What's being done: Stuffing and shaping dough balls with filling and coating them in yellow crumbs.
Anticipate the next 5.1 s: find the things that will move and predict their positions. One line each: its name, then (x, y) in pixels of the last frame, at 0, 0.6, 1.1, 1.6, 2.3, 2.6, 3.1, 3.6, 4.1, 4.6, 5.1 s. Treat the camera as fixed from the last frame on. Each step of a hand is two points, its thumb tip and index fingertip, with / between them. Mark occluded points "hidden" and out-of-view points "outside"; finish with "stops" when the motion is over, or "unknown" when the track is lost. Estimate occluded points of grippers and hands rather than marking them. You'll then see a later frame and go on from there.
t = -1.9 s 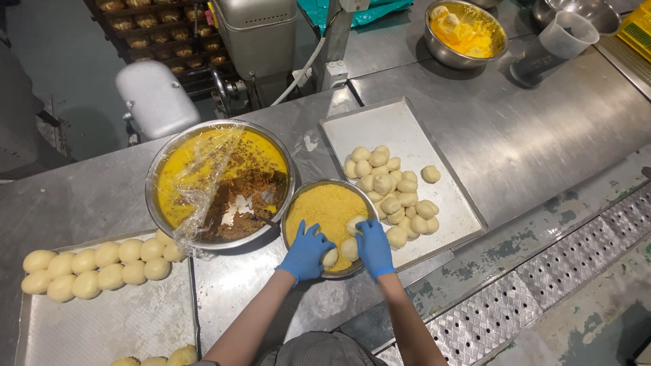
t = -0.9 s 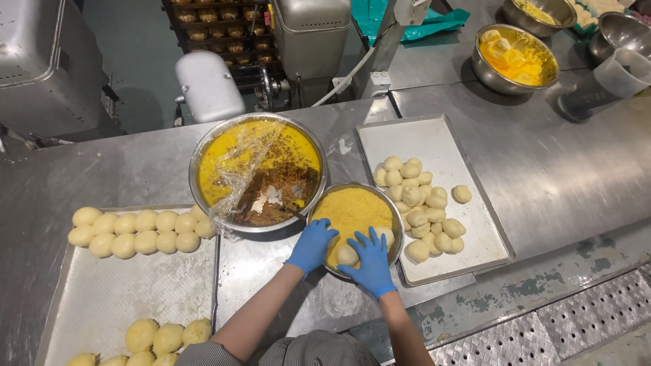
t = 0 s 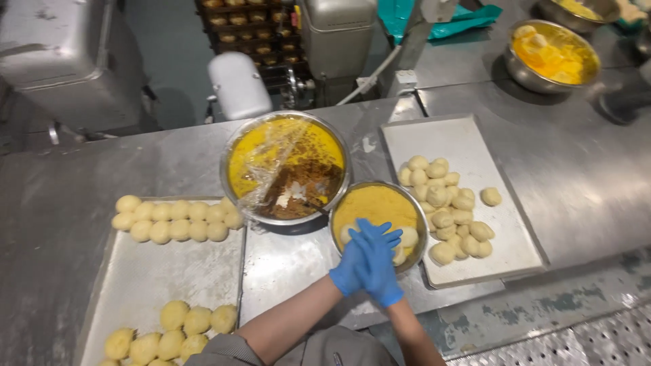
pale dough ball: (141, 231) (141, 231) (136, 226) (123, 216) (388, 275) (410, 287) (411, 284) (411, 287) (409, 290) (412, 287) (419, 290)
left hand: (367, 229)/(391, 225) (166, 216)/(160, 210) (135, 220)/(130, 225) (141, 219)/(123, 221) (385, 272)/(387, 258) (406, 285)/(405, 263) (407, 286)/(404, 268) (412, 293)/(409, 255) (410, 285)/(403, 263) (410, 281)/(406, 258) (410, 278)/(406, 267)
right hand: (352, 256)/(351, 229) (360, 245)/(353, 231) (342, 257)/(332, 249) (321, 257)/(314, 247) (395, 279)/(405, 257) (422, 270)/(422, 254) (426, 285)/(428, 258) (420, 282)/(421, 269) (416, 279)/(416, 275) (419, 282)/(421, 280) (433, 283)/(426, 270)

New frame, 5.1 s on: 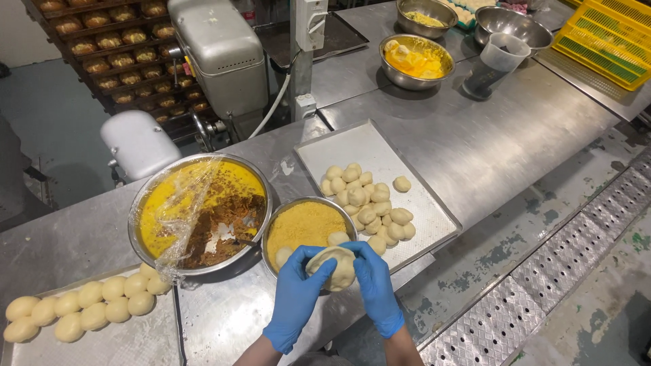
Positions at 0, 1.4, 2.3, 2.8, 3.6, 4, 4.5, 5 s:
left hand: (332, 263)/(330, 256) (334, 270)/(331, 262) (338, 266)/(333, 258) (340, 267)/(337, 254) (341, 271)/(338, 260) (347, 279)/(341, 262) (349, 282)/(343, 262) (341, 275)/(332, 260)
right hand: (351, 260)/(344, 251) (346, 258)/(350, 266) (357, 252)/(350, 258) (364, 261)/(356, 265) (359, 264)/(357, 266) (361, 260)/(360, 264) (357, 260)/(353, 266) (364, 268)/(354, 263)

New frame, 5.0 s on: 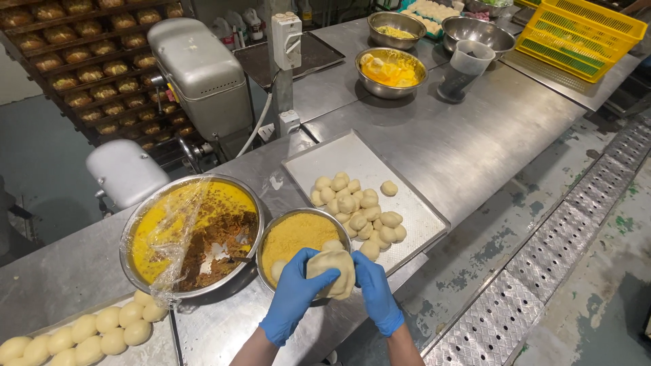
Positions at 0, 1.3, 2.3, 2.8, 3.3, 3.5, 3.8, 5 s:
pale dough ball: (332, 273) (330, 264) (325, 265) (325, 273) (319, 260) (318, 259) (320, 265) (334, 272)
left hand: (335, 276)/(326, 262) (324, 271)/(322, 254) (317, 262)/(318, 252) (316, 268)/(321, 263) (311, 264)/(309, 247) (312, 263)/(310, 248) (314, 259)/(315, 252) (318, 267)/(326, 248)
right hand: (356, 266)/(347, 263) (340, 275)/(339, 257) (338, 258)/(331, 251) (329, 259)/(329, 258) (331, 264)/(331, 254) (323, 267)/(325, 248) (329, 260)/(329, 256) (339, 257)/(339, 249)

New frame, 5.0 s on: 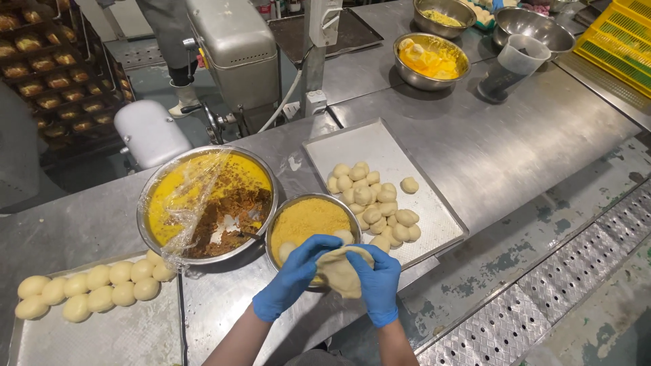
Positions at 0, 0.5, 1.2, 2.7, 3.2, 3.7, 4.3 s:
pale dough ball: (344, 270) (324, 241) (293, 255) (210, 280) (212, 278) (207, 268) (204, 242)
metal spoon: (250, 235) (250, 235) (250, 235) (239, 223) (240, 225) (245, 220) (228, 207)
left hand: (328, 264)/(338, 245) (323, 245)/(328, 224) (293, 258)/(296, 245) (205, 283)/(210, 273) (198, 279)/(209, 271) (192, 270)/(204, 259) (186, 242)/(200, 231)
right hand: (350, 255)/(351, 246) (333, 238)/(335, 236) (313, 229)/(317, 215) (243, 225)/(240, 225) (251, 224)/(242, 222) (247, 221)/(245, 221) (236, 214)/(231, 208)

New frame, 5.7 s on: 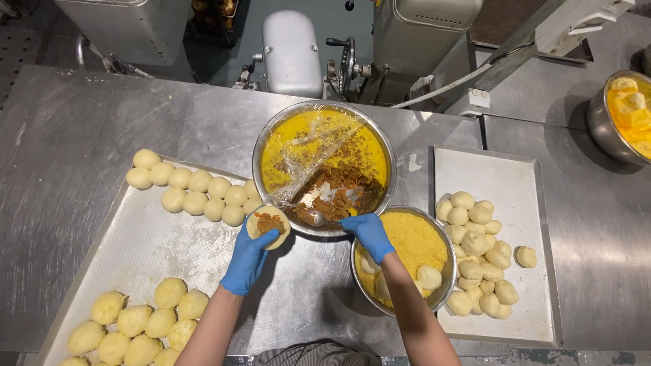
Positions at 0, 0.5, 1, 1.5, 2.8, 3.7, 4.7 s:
pale dough ball: (269, 226) (308, 211) (287, 215) (308, 233) (386, 318) (374, 330) (379, 330)
metal spoon: (332, 221) (321, 212) (347, 209) (348, 229) (378, 274) stops
left hand: (275, 231)/(269, 211) (312, 224)/(306, 188) (297, 230)/(282, 191) (315, 250)/(306, 203) (388, 325)/(402, 289) (378, 333)/(385, 310) (366, 321)/(376, 297)
right hand: (346, 226)/(342, 221) (338, 245)/(338, 227) (357, 225)/(355, 212) (357, 230)/(360, 226) (398, 329)/(403, 307) (390, 337)/(399, 321) (385, 344)/(385, 328)

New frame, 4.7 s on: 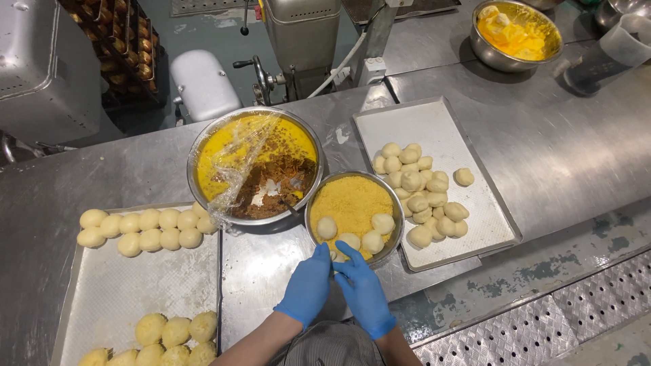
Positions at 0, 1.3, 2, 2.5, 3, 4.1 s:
pale dough ball: (332, 268) (346, 268) (354, 263) (345, 274) (341, 266) hidden
left hand: (321, 268)/(324, 245) (344, 269)/(348, 257) (358, 261)/(358, 241) (342, 242)/(365, 250) (331, 239)/(350, 250) (331, 235)/(341, 228)
right hand: (337, 276)/(332, 263) (354, 273)/(356, 258) (363, 268)/(362, 250) (353, 276)/(349, 257) (339, 282)/(338, 251) (343, 265)/(342, 243)

